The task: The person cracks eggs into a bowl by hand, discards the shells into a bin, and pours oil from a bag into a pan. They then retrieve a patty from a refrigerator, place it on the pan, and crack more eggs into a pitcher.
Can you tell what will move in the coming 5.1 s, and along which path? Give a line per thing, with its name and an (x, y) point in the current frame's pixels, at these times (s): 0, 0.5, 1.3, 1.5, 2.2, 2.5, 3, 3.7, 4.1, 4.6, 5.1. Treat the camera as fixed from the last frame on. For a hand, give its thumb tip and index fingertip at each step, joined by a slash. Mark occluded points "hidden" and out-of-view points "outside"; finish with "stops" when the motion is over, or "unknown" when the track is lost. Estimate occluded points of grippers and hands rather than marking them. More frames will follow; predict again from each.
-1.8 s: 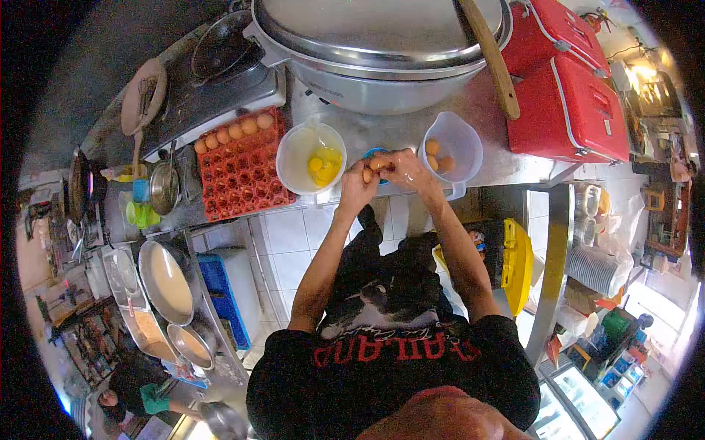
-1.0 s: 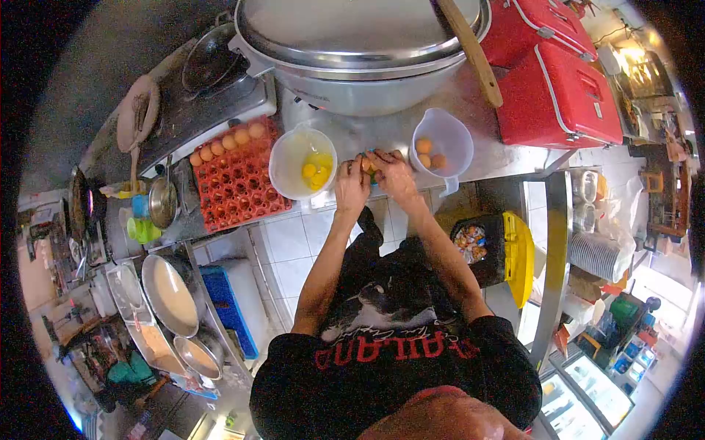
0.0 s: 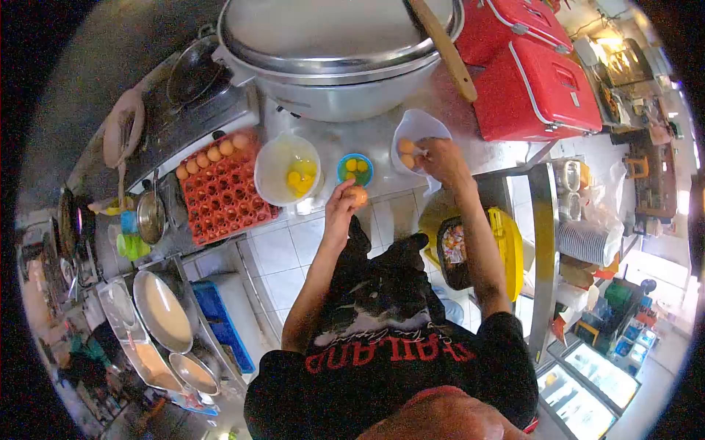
brown egg: (357, 197) (344, 216) (357, 211) (359, 206) (364, 168) (358, 168) (347, 169) (344, 181) (343, 182) (354, 193) (343, 222)
brown egg: (407, 146) (408, 146) (411, 146) (420, 144) (426, 151) (419, 142) (360, 162) (357, 171) (354, 170) (364, 178) (496, 241)
left hand: (352, 200)/(354, 182) (340, 219)/(342, 202) (354, 213)/(357, 196) (353, 209)/(357, 192) (365, 176)/(359, 159) (361, 175)/(354, 157) (348, 177)/(345, 158) (353, 182)/(346, 172) (351, 180)/(343, 168) (361, 190)/(353, 171) (355, 218)/(349, 203)
right hand: (422, 157)/(422, 146) (406, 159)/(402, 150) (408, 160)/(415, 152) (419, 158)/(416, 153) (422, 148)/(424, 141) (420, 148)/(427, 131) (360, 165)/(365, 150) (362, 177)/(359, 161) (362, 177)/(356, 160) (365, 189)/(368, 169) (489, 255)/(497, 250)

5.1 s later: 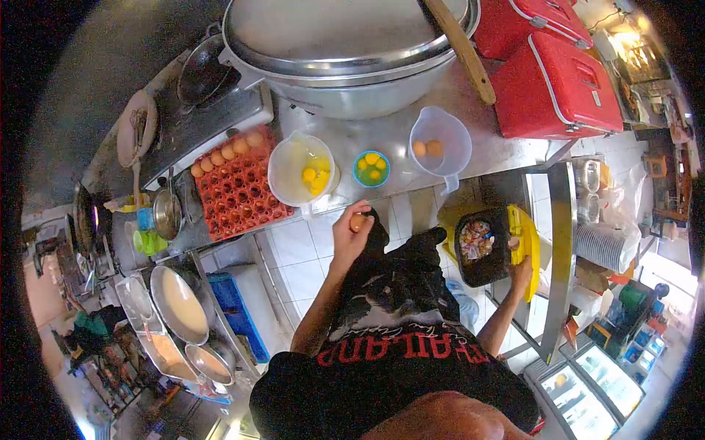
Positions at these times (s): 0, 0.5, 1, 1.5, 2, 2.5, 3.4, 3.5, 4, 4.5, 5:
small blue bowl: (371, 168) (366, 174) (359, 169) (303, 170) (278, 170) (366, 173) stops
brown egg: (358, 222) (329, 246) (314, 260) (315, 260) (326, 253) (344, 225) (357, 218) (360, 217) (371, 193) (362, 193) (367, 195)
brown egg: (434, 147) (434, 147) (434, 147) (434, 147) (434, 147) (434, 147) (441, 143) (442, 143) (447, 140) (444, 140) (440, 140)
left hand: (371, 219)/(364, 203) (336, 238)/(331, 226) (316, 252)/(311, 242) (315, 253)/(312, 243) (323, 248)/(321, 234) (341, 228)/(342, 211) (350, 219)/(353, 205) (352, 217)/(356, 204) (367, 196)/(369, 181) (355, 193)/(359, 180) (360, 197)/(363, 184)
right hand: (505, 256)/(514, 251) (369, 192)/(380, 145) (367, 185)/(372, 145) (339, 167)/(303, 132) (296, 180)/(272, 172) (364, 188)/(371, 162) (420, 148)/(418, 138) (424, 148)/(423, 136) (443, 150)/(440, 138) (422, 159)/(415, 148) (428, 161)/(428, 158)

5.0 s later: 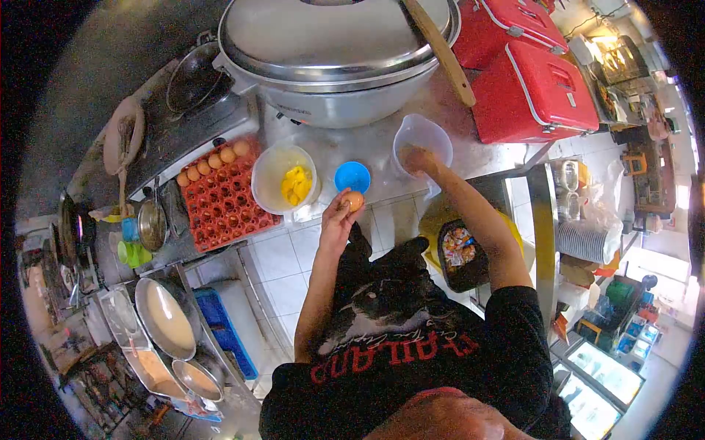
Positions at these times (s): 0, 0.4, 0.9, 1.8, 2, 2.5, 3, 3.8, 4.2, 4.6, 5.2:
brown egg: (352, 201) (353, 191) (356, 180) (348, 181) (345, 181) (346, 177) (348, 172) hidden hidden (417, 198) (436, 211)
brown egg: (422, 146) (420, 146) (423, 154) (364, 169) (365, 171) (370, 171) (367, 168) (360, 176) (360, 178) (436, 209) (469, 207)
left hand: (346, 202)/(348, 190) (348, 193)/(351, 182) (353, 184)/(351, 170) (352, 187)/(344, 169) (349, 188)/(344, 168) (348, 186)/(347, 163) (347, 179)/(345, 161) (349, 186)/(346, 167) (340, 188)/(346, 164) (415, 211)/(409, 185) (435, 193)/(446, 190)
right hand: (409, 169)/(410, 166) (415, 152)/(409, 142) (423, 155)/(420, 142) (363, 177)/(369, 162) (364, 173)/(365, 161) (356, 177)/(360, 170) (352, 177)/(356, 166) (354, 184)/(355, 171) (357, 182)/(352, 170) (423, 208)/(426, 199) (454, 209)/(458, 191)

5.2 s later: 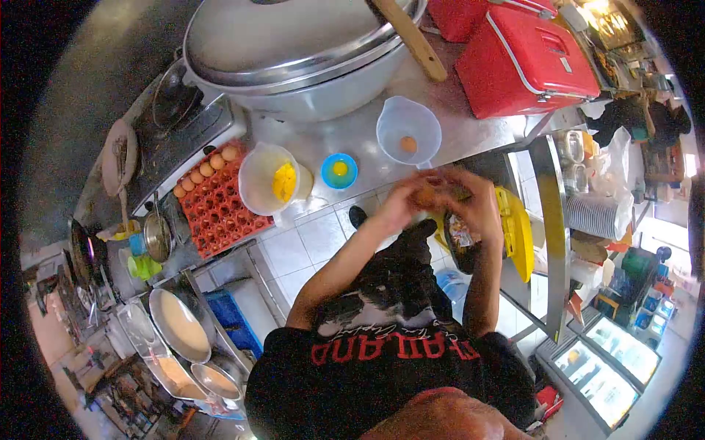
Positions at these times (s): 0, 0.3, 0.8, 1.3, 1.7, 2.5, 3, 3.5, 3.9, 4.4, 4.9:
brown egg: (425, 197) (331, 195) (320, 211) (341, 180) (343, 170) (331, 174) (322, 183) hidden hidden hidden (377, 217)
brown egg: (408, 144) (407, 141) (406, 137) (404, 134) (414, 142) (346, 161) (334, 168) (332, 173) (332, 172) (334, 173) (487, 214)
left hand: (421, 178)/(435, 173) (318, 190)/(328, 176) (311, 213)/(316, 200) (337, 184)/(336, 170) (344, 177)/(342, 162) (335, 182)/(328, 163) (332, 175)/(329, 167) (335, 179)/(328, 175) (336, 177)/(329, 175) (333, 182)/(321, 165) (388, 213)/(382, 185)
right hand: (439, 194)/(443, 174) (403, 147)/(399, 135) (410, 148)/(411, 140) (400, 135)/(405, 120) (413, 142)/(424, 130) (345, 161)/(345, 153) (337, 170)/(333, 159) (340, 175)/(331, 164) (343, 174)/(330, 165) (348, 176)/(332, 158) (486, 224)/(495, 202)

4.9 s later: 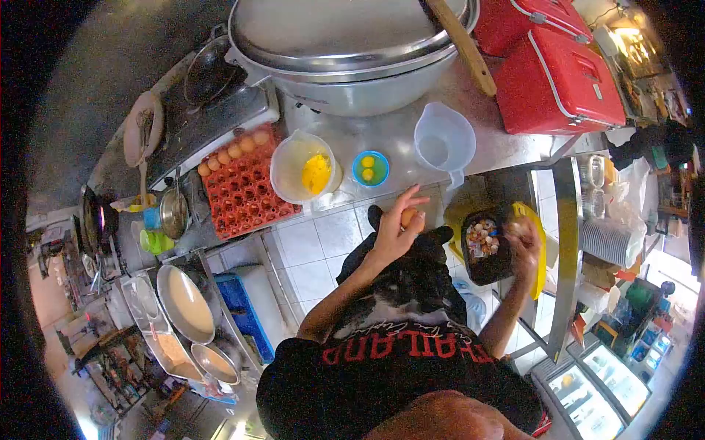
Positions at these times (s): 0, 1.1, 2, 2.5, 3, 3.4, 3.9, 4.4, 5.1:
brown egg: (410, 218) (410, 192) (377, 175) (369, 171) (374, 172) (367, 168) (368, 168) (371, 164) (370, 163)
left hand: (422, 215)/(418, 188) (364, 215)/(362, 201) (375, 183)/(368, 161) (367, 178)/(363, 162) (373, 182)/(370, 164) (366, 174)/(362, 161) (370, 172)/(362, 158) (371, 172)/(363, 158) (363, 177)/(360, 159)
right hand: (510, 237)/(520, 217) (404, 194)/(411, 181) (387, 169)/(378, 169) (372, 167)/(365, 160) (378, 169)/(374, 164) (372, 168)/(365, 159) (366, 168)/(366, 160) (371, 167)/(370, 154) (377, 169)/(369, 156)

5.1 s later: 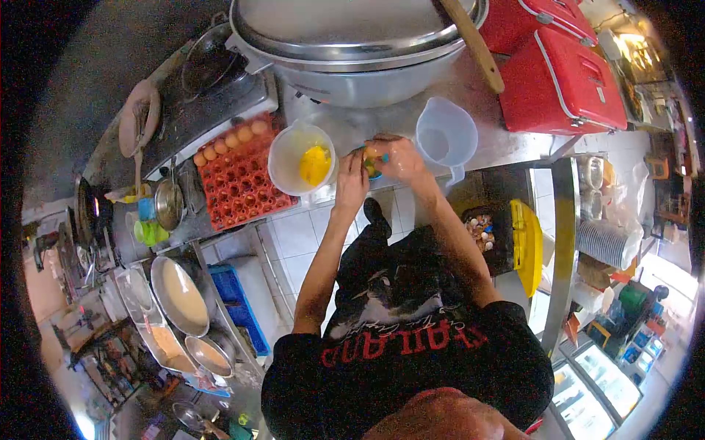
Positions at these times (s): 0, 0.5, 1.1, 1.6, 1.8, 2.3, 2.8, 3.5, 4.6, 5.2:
small blue bowl: (373, 164) (373, 164) (373, 164) (367, 156) (372, 153) (326, 139) (303, 133) (381, 155) (403, 121) (403, 121)
brown egg: (370, 155) (457, 207) hidden hidden hidden hidden hidden hidden hidden hidden
left hand: (363, 169)/(360, 151) (453, 217)/(466, 195) (408, 243)/(413, 217) (310, 267)/(305, 251) (303, 268)/(301, 254) (302, 254)/(302, 241) (300, 262)/(300, 251) (309, 248)/(308, 239) (127, 202)/(125, 201) (146, 169)/(146, 174)
right hand: (377, 161)/(369, 148) (452, 213)/(457, 193) (404, 209)/(419, 176) (367, 178)/(371, 141) (372, 178)/(374, 135) (337, 157)/(307, 125) (302, 157)/(267, 148) (363, 181)/(384, 141) (404, 233)/(396, 238) (349, 246)/(346, 248)

